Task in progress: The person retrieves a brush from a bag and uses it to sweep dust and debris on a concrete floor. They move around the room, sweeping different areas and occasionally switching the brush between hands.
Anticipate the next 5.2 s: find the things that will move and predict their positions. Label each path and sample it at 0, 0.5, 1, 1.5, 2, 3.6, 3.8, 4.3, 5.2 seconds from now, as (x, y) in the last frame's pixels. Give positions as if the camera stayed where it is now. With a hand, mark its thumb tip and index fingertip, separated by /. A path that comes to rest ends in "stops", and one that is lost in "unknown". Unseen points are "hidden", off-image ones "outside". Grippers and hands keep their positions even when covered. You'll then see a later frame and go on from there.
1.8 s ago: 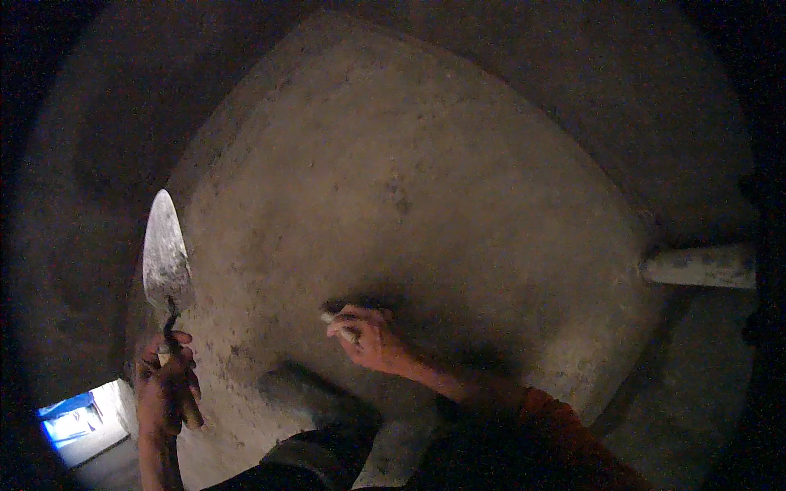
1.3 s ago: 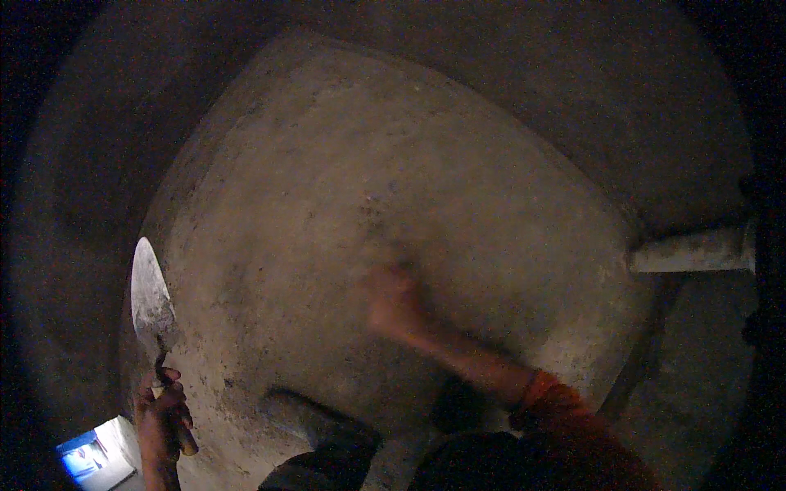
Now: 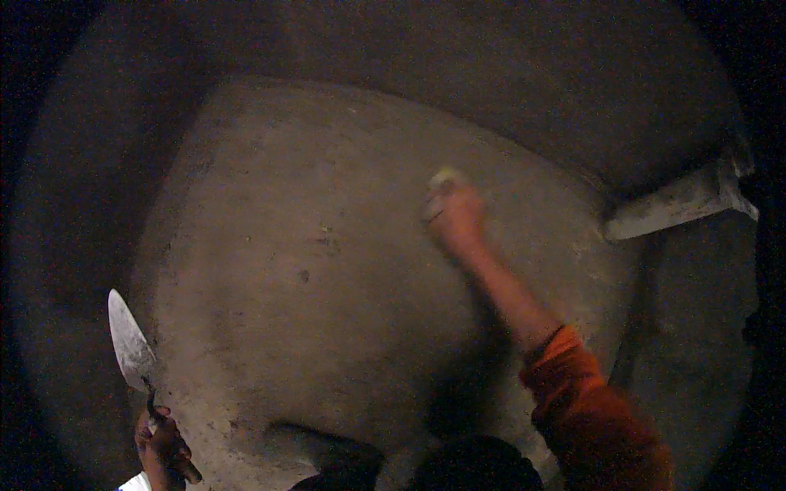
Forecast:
small paintbrush with pale handle: (442, 182) (458, 161) (477, 156) (419, 222) (540, 410) (510, 338) (451, 317) (516, 304) (517, 223)
pointed metal trowel: (136, 358) (140, 385) (135, 401) (142, 376) (180, 440) (195, 407) (185, 401) (119, 425) (153, 449)
left hand: (155, 418)/(158, 408) (180, 455)/(176, 448) (182, 470)/(176, 461) (187, 452)/(181, 440) (215, 488)/(209, 479) (239, 465)/(234, 459) (225, 463)/(217, 454) (164, 488)/(163, 479) outside/(188, 487)
right hand: (441, 210)/(441, 196) (442, 191)/(441, 176) (463, 180)/(465, 167) (401, 266)/(395, 257) (547, 413)/(535, 406) (486, 362)/(482, 343) (476, 362)/(473, 340) (502, 324)/(504, 304) (525, 226)/(520, 221)

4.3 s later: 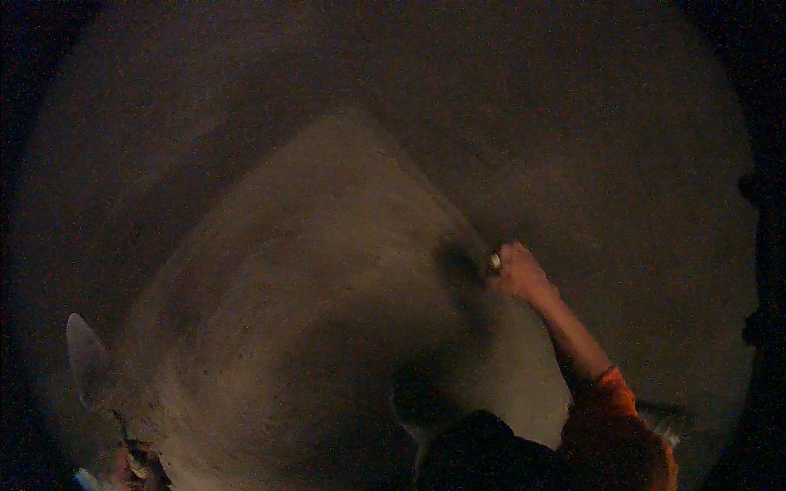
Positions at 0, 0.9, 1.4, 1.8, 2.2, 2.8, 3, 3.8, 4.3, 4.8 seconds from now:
small paintbrush with pale handle: (497, 258) (502, 193) (466, 118) (539, 250) (510, 177) (482, 134) (467, 127) (475, 98) (484, 95) (455, 108)
pointed metal trowel: (92, 377) (129, 411) (126, 408) (129, 405) (126, 393) (130, 394) (126, 393) (135, 405) stops
left hand: (146, 459)/(143, 447) (167, 463)/(170, 457) (186, 468)/(181, 463) (192, 460)/(183, 453) (176, 454)/(174, 450) (175, 448)/(172, 442) (174, 451)/(170, 444) (182, 469)/(174, 453) (179, 470)/(174, 455) (167, 457)/(163, 446)
right hand: (487, 273)/(487, 258) (508, 196)/(504, 192) (478, 128)/(473, 124) (540, 258)/(543, 244) (503, 175)/(505, 173) (484, 133)/(480, 130) (465, 119)/(464, 120) (470, 87)/(471, 89) (482, 89)/(480, 86) (453, 105)/(452, 102)

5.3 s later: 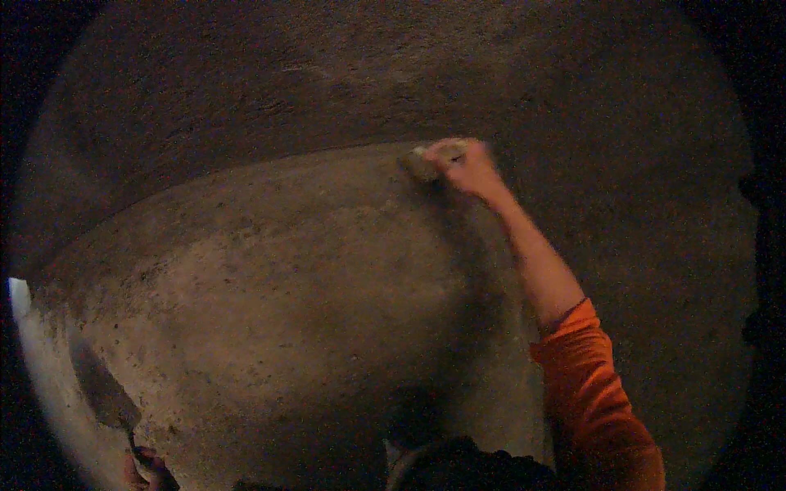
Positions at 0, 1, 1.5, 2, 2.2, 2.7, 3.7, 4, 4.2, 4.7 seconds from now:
small paintbrush with pale handle: (431, 160) (470, 178) (398, 198) (342, 235) (471, 162) (467, 173) (463, 169) (347, 255) (449, 166) (383, 217)
pointed metal trowel: (111, 400) (113, 425) (127, 424) (136, 428) (128, 461) (125, 438) (149, 414) (166, 398) (165, 409) (166, 409)
left hand: (150, 466)/(147, 458) (170, 477)/(168, 470) outside/(175, 480) (194, 486)/(189, 476) outside (173, 481)/(173, 472) (211, 460)/(204, 454) (220, 450)/(218, 447) (223, 459)/(221, 458) (209, 449)/(211, 443)
right hand: (436, 165)/(437, 160) (466, 185)/(463, 181) (414, 196)/(405, 189) (356, 240)/(350, 230) (471, 173)/(470, 167) (461, 183)/(457, 173) (464, 178)/(458, 168) (366, 255)/(356, 250) (443, 177)/(438, 167) (385, 233)/(377, 226)

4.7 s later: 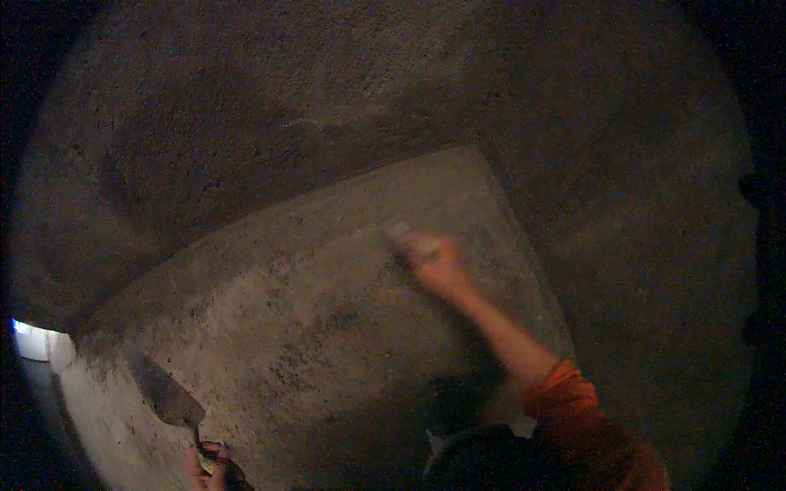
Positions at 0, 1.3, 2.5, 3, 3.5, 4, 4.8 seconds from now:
small paintbrush with pale handle: (405, 237) (477, 233) (501, 277) (439, 294) (387, 298) (422, 229) (311, 336)
pointed metal trowel: (172, 399) (148, 398) (163, 396) (148, 381) (139, 386) (135, 412) (151, 424)
left hand: (206, 445)/(211, 441) (200, 444)/(193, 437) (212, 440)/(214, 440) (192, 431)/(193, 431) (193, 435)/(185, 429) (193, 458)/(184, 453) (201, 471)/(193, 467)
right hand: (407, 253)/(400, 247) (483, 241)/(478, 235) (487, 297)/(485, 293) (469, 294)/(466, 286) (389, 319)/(382, 310) (420, 247)/(414, 243) (323, 337)/(317, 331)

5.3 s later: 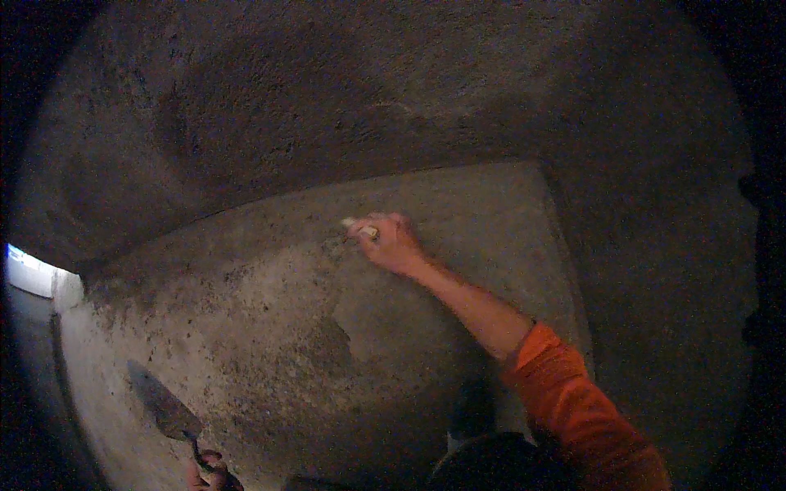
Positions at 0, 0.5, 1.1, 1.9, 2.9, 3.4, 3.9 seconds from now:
small paintbrush with pale handle: (356, 227) (326, 237) (290, 261) (303, 218) (366, 302) (305, 370) (363, 270)
pointed metal trowel: (172, 412) (183, 416) (188, 431) outside outside outside outside
left hand: (214, 467)/(216, 464) (228, 468)/(228, 470) (238, 481)/(240, 485) outside outside outside outside
right hand: (365, 235)/(359, 232) (331, 250)/(326, 241) (295, 272)/(287, 267) (311, 235)/(309, 227) (376, 302)/(375, 298) (322, 374)/(308, 368) (350, 297)/(341, 292)

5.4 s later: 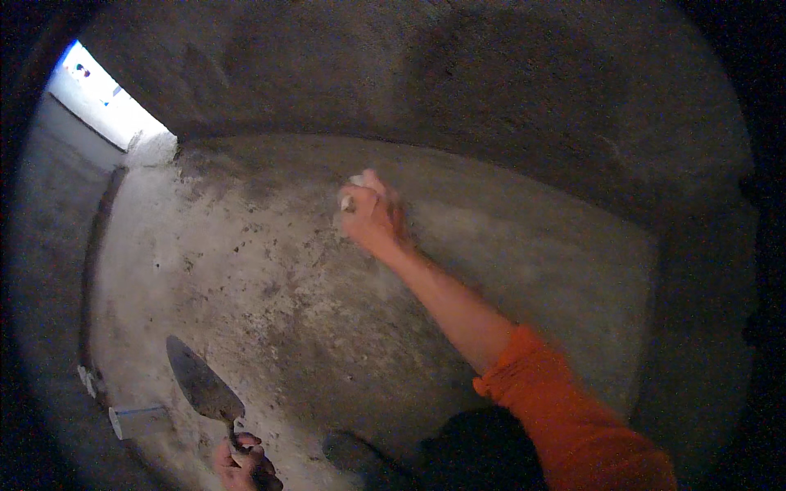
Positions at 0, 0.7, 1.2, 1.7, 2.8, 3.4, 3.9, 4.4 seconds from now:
small paintbrush with pale handle: (354, 189) (467, 229) (465, 232) (340, 163) (423, 167) (407, 158) (599, 251) (508, 227)
pointed metal trowel: (211, 393) (223, 383) (234, 376) (216, 399) (217, 382) (214, 380) (233, 366) (244, 376)
left hand: (255, 446)/(253, 441) (258, 436)/(257, 432) (262, 430)/(263, 430) (246, 443)/(245, 441) (241, 425)/(236, 421) (239, 424)/(237, 422) (259, 420)/(254, 415) (265, 433)/(267, 429)
right hand: (343, 218)/(343, 213) (465, 239)/(461, 234) (470, 262)/(465, 253) (356, 171)/(351, 165) (434, 173)/(430, 163) (426, 172)/(425, 163) (604, 259)/(608, 256) (511, 241)/(514, 231)

